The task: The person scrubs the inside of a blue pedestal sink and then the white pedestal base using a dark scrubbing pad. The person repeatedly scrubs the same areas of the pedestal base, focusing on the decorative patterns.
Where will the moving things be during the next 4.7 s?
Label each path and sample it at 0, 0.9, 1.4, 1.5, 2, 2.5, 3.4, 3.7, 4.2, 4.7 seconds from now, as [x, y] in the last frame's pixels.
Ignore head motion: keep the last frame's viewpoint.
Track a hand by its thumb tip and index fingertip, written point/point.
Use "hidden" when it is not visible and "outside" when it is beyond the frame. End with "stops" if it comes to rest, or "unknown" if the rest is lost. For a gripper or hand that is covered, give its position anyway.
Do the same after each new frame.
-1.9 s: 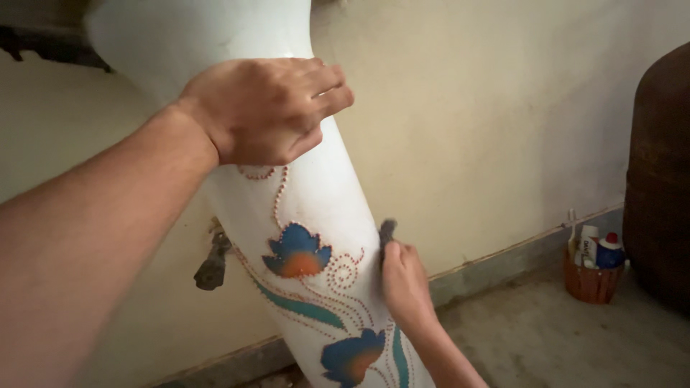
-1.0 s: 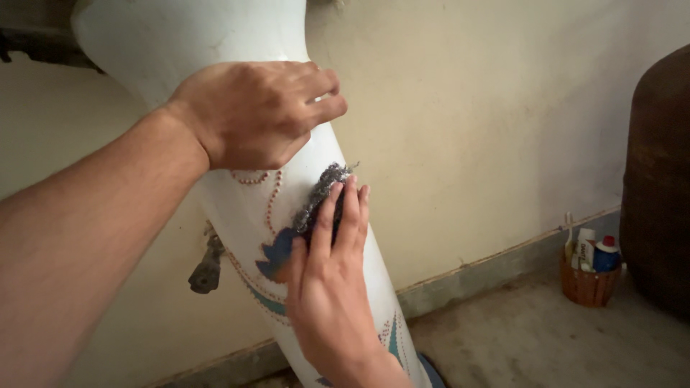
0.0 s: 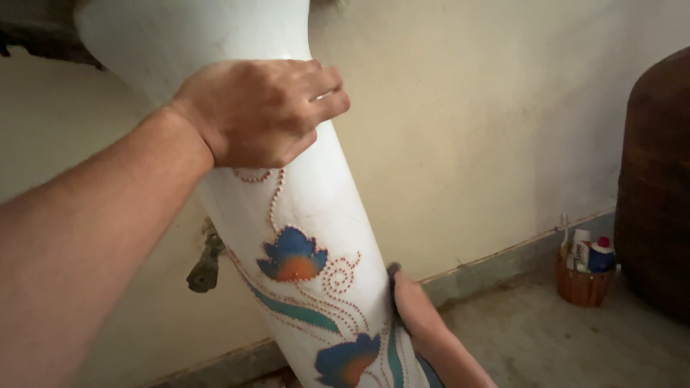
dark scrubbing pad: [394, 278] [343, 237] [353, 186] [364, 199] [386, 268] [347, 187] [392, 272] [390, 261] [369, 229] [325, 182]
left hand: [305, 117]/[326, 101] [308, 132]/[325, 107] [309, 126]/[330, 101] [307, 128]/[328, 102] [303, 119]/[321, 98] [306, 127]/[324, 101] [304, 120]/[322, 96] [302, 125]/[319, 100] [303, 131]/[322, 105] [306, 123]/[324, 101]
right hand: [399, 269]/[383, 284] [330, 269]/[352, 225] [358, 204]/[361, 188] [373, 203]/[362, 202] [393, 263]/[366, 276] [347, 208]/[359, 178] [401, 265]/[379, 282] [398, 262]/[392, 263] [378, 233]/[373, 226] [307, 221]/[338, 165]

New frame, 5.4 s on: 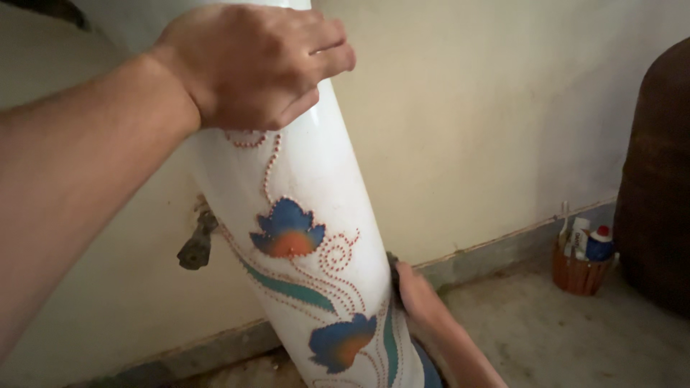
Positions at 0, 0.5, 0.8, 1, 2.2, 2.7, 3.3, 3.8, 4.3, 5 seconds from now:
dark scrubbing pad: [394, 269] [390, 244] [373, 193] [357, 163] [375, 203] [395, 276] [348, 160] [388, 264] [388, 270] [342, 162]
right hand: [402, 264]/[383, 280] [400, 237]/[388, 259] [380, 198]/[375, 192] [359, 184]/[368, 158] [386, 198]/[368, 207] [399, 263]/[374, 273] [356, 184]/[360, 148] [398, 258]/[373, 270] [396, 260]/[373, 272] [342, 200]/[344, 176]

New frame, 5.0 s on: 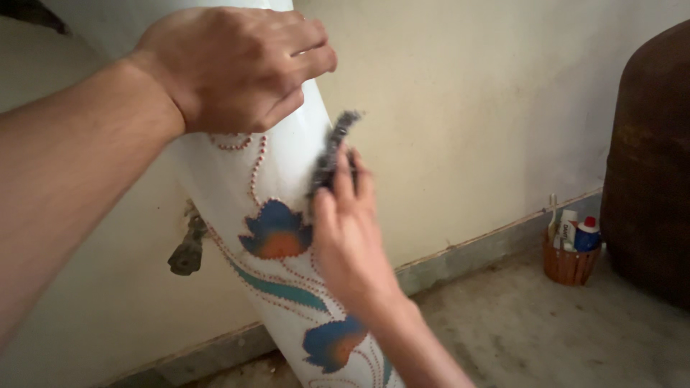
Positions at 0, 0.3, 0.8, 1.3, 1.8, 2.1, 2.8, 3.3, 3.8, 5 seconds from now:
dark scrubbing pad: [331, 158] [377, 240] [389, 278] [335, 155] [372, 232] [391, 293] [339, 168] [384, 260] [402, 180] [248, 349]
left hand: [297, 87]/[315, 61] [291, 79]/[310, 57] [289, 85]/[303, 65] [298, 95]/[303, 76] [295, 96]/[298, 75] [297, 94]/[300, 78] [293, 101]/[297, 79] [317, 108]/[328, 72] [192, 312]/[175, 265] [205, 338]/[197, 310]
right hand: [332, 196]/[334, 172] [386, 234]/[360, 244] [388, 266]/[366, 276] [342, 181]/[348, 146] [384, 229]/[362, 245] [404, 284]/[384, 306] [349, 189]/[353, 168] [392, 250]/[375, 262] [388, 205]/[410, 178] [289, 386]/[263, 336]

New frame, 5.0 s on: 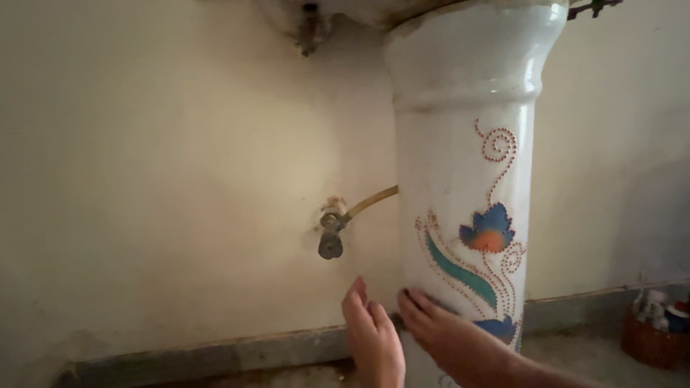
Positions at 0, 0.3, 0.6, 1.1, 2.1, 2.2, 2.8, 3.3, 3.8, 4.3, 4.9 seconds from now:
dark scrubbing pad: [399, 319] [401, 285] [389, 248] [400, 328] [393, 297] [389, 298] [389, 235] [388, 294] [386, 231] [387, 292] [394, 265]
left hand: [371, 301]/[359, 278] [378, 305]/[368, 282] [369, 304]/[360, 282] [371, 313]/[360, 292] [380, 306]/[371, 282] [388, 304]/[378, 281] [399, 293]/[387, 263] [388, 307]/[375, 279] [382, 308]/[373, 283] [375, 290]/[370, 274] [395, 268]/[376, 264]
right hand: [436, 355]/[415, 311] [436, 325]/[403, 287] [415, 288]/[404, 245] [438, 376]/[409, 324] [419, 324]/[393, 288] [424, 327]/[408, 296] [414, 280]/[398, 245] [431, 317]/[408, 288] [415, 271]/[412, 238] [432, 314]/[392, 282] [457, 230]/[417, 181]

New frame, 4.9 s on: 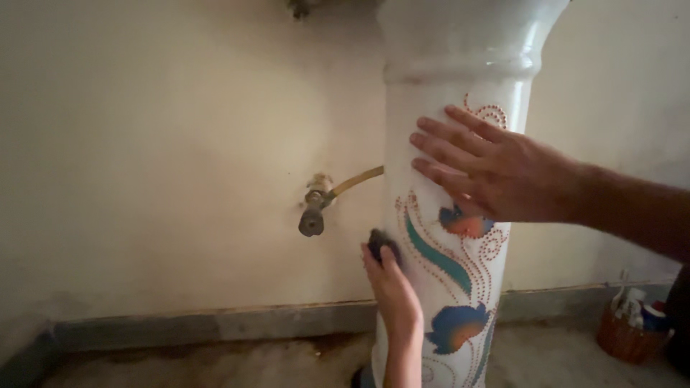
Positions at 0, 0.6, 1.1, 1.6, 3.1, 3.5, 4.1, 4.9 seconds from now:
dark scrubbing pad: [383, 247] [389, 212] [377, 273] [383, 207] [374, 175] [370, 211] [377, 197] [391, 189]
left hand: [383, 249]/[366, 244] [382, 219]/[375, 204] [379, 273]/[368, 268] [398, 211]/[360, 200] [362, 162]/[369, 157] [366, 199]/[362, 198] [375, 202]/[363, 189] [400, 199]/[375, 175]
right hand: [447, 212]/[407, 158] [450, 198]/[417, 161] [445, 197]/[413, 160] [449, 161]/[414, 118] [447, 168]/[416, 121] [439, 169]/[410, 123] [434, 173]/[415, 124] [435, 166]/[412, 126]

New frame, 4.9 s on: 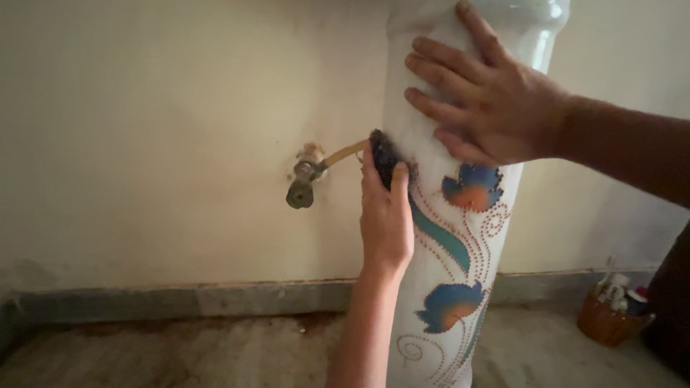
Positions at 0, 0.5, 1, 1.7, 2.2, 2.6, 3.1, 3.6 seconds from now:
dark scrubbing pad: [386, 160] [371, 260] [393, 247] [371, 203] [367, 221] [365, 197] [364, 255] [378, 180]
left hand: [397, 169]/[369, 145] [372, 268]/[361, 250] [423, 262]/[377, 239] [369, 204]/[359, 192] [365, 229]/[360, 208] [360, 204]/[355, 184] [359, 254]/[361, 237] [382, 199]/[362, 167]

